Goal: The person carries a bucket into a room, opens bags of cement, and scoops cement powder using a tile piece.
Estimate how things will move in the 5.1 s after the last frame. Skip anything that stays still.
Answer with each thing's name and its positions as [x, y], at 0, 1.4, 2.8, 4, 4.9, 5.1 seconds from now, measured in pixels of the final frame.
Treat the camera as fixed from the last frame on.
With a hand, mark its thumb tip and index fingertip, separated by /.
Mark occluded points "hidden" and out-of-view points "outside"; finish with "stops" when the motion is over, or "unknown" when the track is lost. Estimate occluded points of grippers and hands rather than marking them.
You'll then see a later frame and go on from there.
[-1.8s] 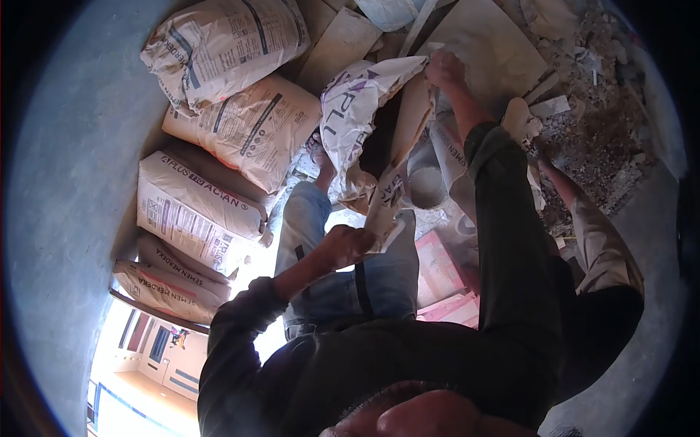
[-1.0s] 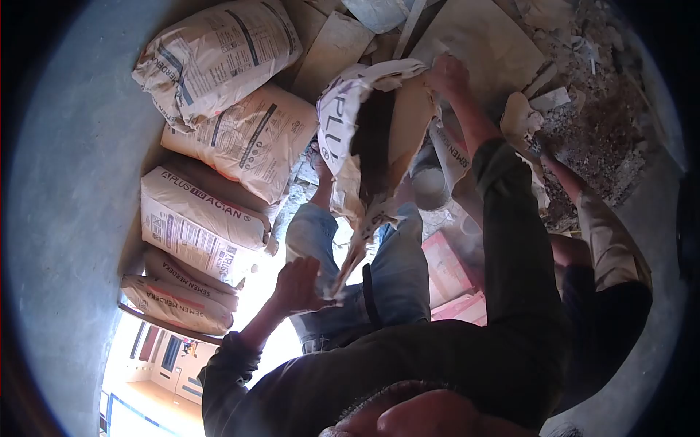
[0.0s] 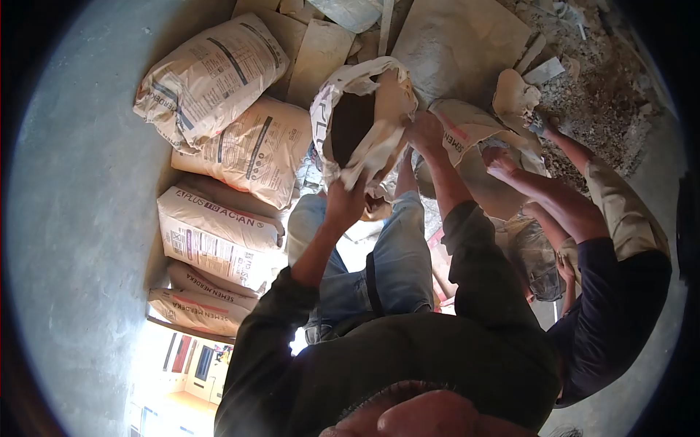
rectangular beige tile piece: hidden [443, 137] [506, 169] [490, 181] [463, 59] [467, 53]
left hand: [365, 174]/[362, 172] [378, 148]/[357, 125] [372, 256]/[373, 248] [305, 188]/[301, 184] [287, 203]/[281, 196] [293, 202]/[290, 194]
right hand: [400, 122]/[411, 123] [462, 155]/[488, 132] [506, 172]/[505, 175] [490, 195]/[489, 189] [462, 65]/[463, 68] [468, 60]/[470, 66]

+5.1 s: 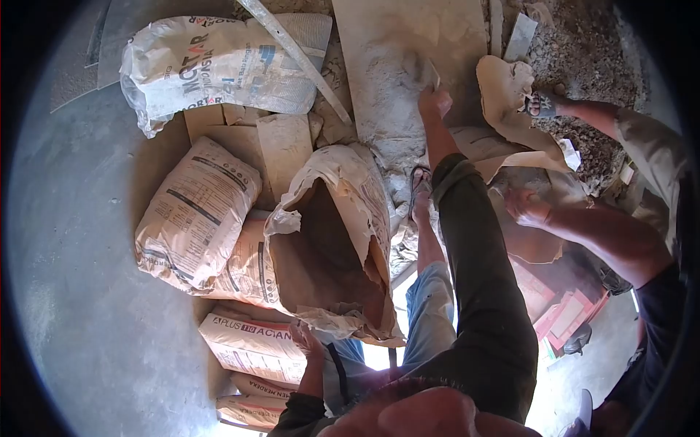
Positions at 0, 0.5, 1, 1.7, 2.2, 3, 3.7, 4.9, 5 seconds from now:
rectangular beige tile piece: [424, 74] [448, 182] [499, 265] [532, 202] [506, 192] [521, 215] [446, 138] [392, 264] [330, 273]
left hand: [307, 326]/[300, 321] [299, 314]/[294, 309] [295, 307]/[292, 302] [288, 307]/[277, 302] [289, 308]/[277, 303] [295, 304]/[285, 296] [299, 318]/[299, 314] [300, 323]/[299, 317] [298, 324]/[298, 317]
right hand: [429, 82]/[436, 87] [456, 209]/[457, 199] [501, 290]/[497, 282] [531, 201]/[528, 203] [501, 201]/[505, 192] [526, 233]/[525, 224] [455, 161]/[454, 155] [418, 291]/[423, 275] [342, 290]/[344, 277]

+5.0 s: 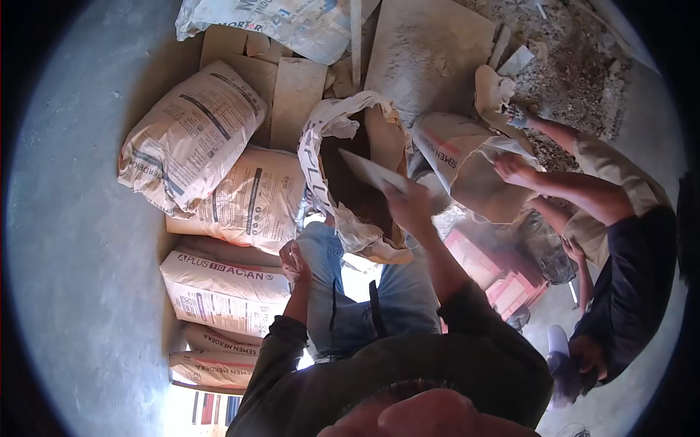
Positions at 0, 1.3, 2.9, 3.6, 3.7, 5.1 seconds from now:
rectangular beige tile piece: [377, 175] hidden [449, 76] [512, 177] [513, 187] [486, 184]
left hand: [297, 247]/[294, 242] [296, 255]/[295, 253] [303, 253]/[297, 245] [302, 244]/[298, 236] [303, 242]/[298, 235] [301, 226]/[293, 224]
right hand: [387, 189]/[388, 180] [346, 165]/[351, 155] [452, 98]/[454, 89] [513, 187]/[515, 185] [517, 198]/[518, 197] [490, 204]/[488, 195]

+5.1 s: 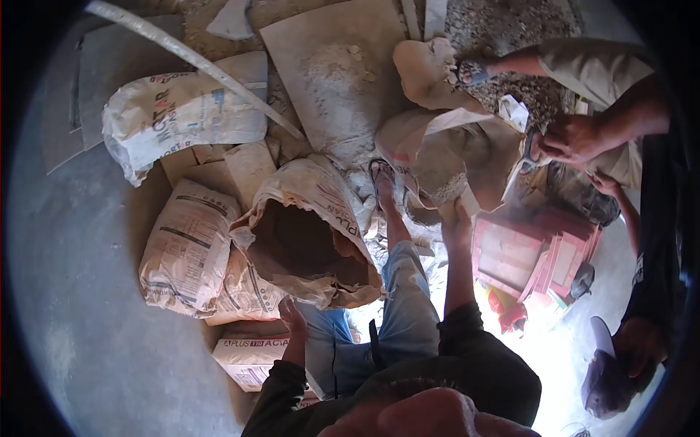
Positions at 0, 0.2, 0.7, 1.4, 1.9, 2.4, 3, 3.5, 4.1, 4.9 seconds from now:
rectangular beige tile piece: [446, 180] [410, 158] [357, 74] [378, 143] [453, 192] [474, 156] [449, 160] [444, 160] [440, 185] [355, 71]
left hand: [288, 299]/[286, 297] [287, 301]/[287, 300] [295, 312]/[294, 309] [292, 307]/[294, 304] [289, 302]/[289, 300] [290, 311]/[282, 307] [287, 309]/[281, 304] [289, 305]/[281, 302] [295, 299]/[290, 296] [295, 313]/[298, 311]
right hand: [459, 202]/[456, 192] [424, 177]/[422, 167] [362, 78]/[368, 80] [387, 153]/[396, 149] [456, 212]/[460, 210] [471, 161]/[474, 161] [453, 162]/[451, 160] [456, 169]/[455, 165] [455, 202]/[451, 192] [360, 94]/[366, 86]

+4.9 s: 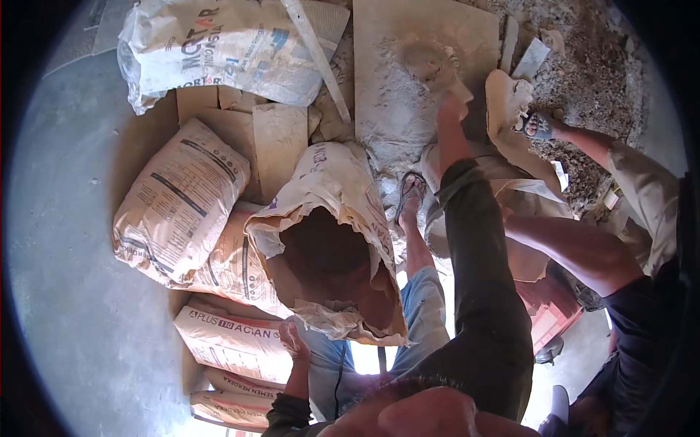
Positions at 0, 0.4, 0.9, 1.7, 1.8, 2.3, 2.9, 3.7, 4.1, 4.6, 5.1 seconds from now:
rectangular beige tile piece: [443, 79] [470, 71] [371, 296] [335, 264] [331, 261] [317, 247] [398, 261] [449, 70] [470, 71] [320, 289] [318, 273]
right hand: [438, 105]/[446, 99] [472, 87]/[479, 82] [393, 323]/[406, 306] [326, 215]/[330, 203] [325, 217]/[328, 204] [324, 249]/[327, 233] [444, 256]/[438, 233] [463, 81]/[467, 81] [472, 84]/[480, 85] [338, 305]/[338, 291] [310, 212]/[313, 200]

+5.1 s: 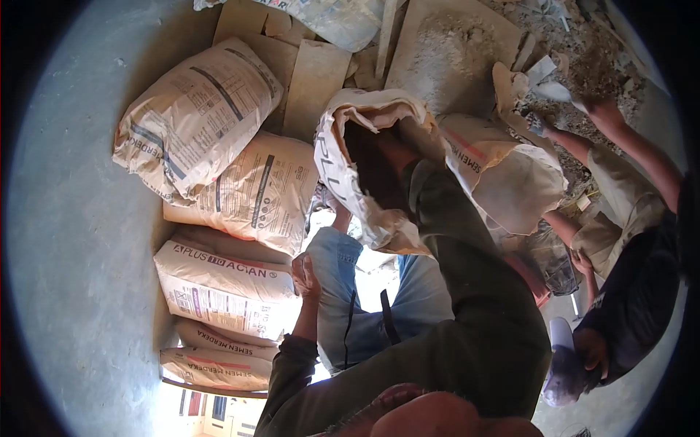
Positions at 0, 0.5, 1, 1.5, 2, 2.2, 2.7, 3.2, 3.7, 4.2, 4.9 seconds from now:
rectangular beige tile piece: [385, 172] [371, 169] [360, 168] [385, 168] [452, 168] [494, 146] [493, 82] [499, 56] [544, 170] [512, 172] [493, 168]
left hand: [303, 260]/[305, 256] [307, 259]/[308, 255] [311, 257]/[311, 253] [315, 250]/[314, 247] [324, 245]/[322, 245] [324, 243]/[321, 244] [329, 246]/[326, 245] [318, 257]/[311, 253] [327, 238]/[319, 238] [322, 234]/[309, 230] [300, 240]/[301, 233]
right hand: [354, 135]/[357, 126] [360, 141]/[359, 130] [366, 157]/[361, 142] [404, 161]/[401, 142] [486, 165]/[472, 152] [525, 151]/[512, 139] [503, 91]/[500, 90] [501, 63]/[503, 69] [550, 188]/[545, 186] [509, 172]/[507, 177] [496, 177]/[495, 173]

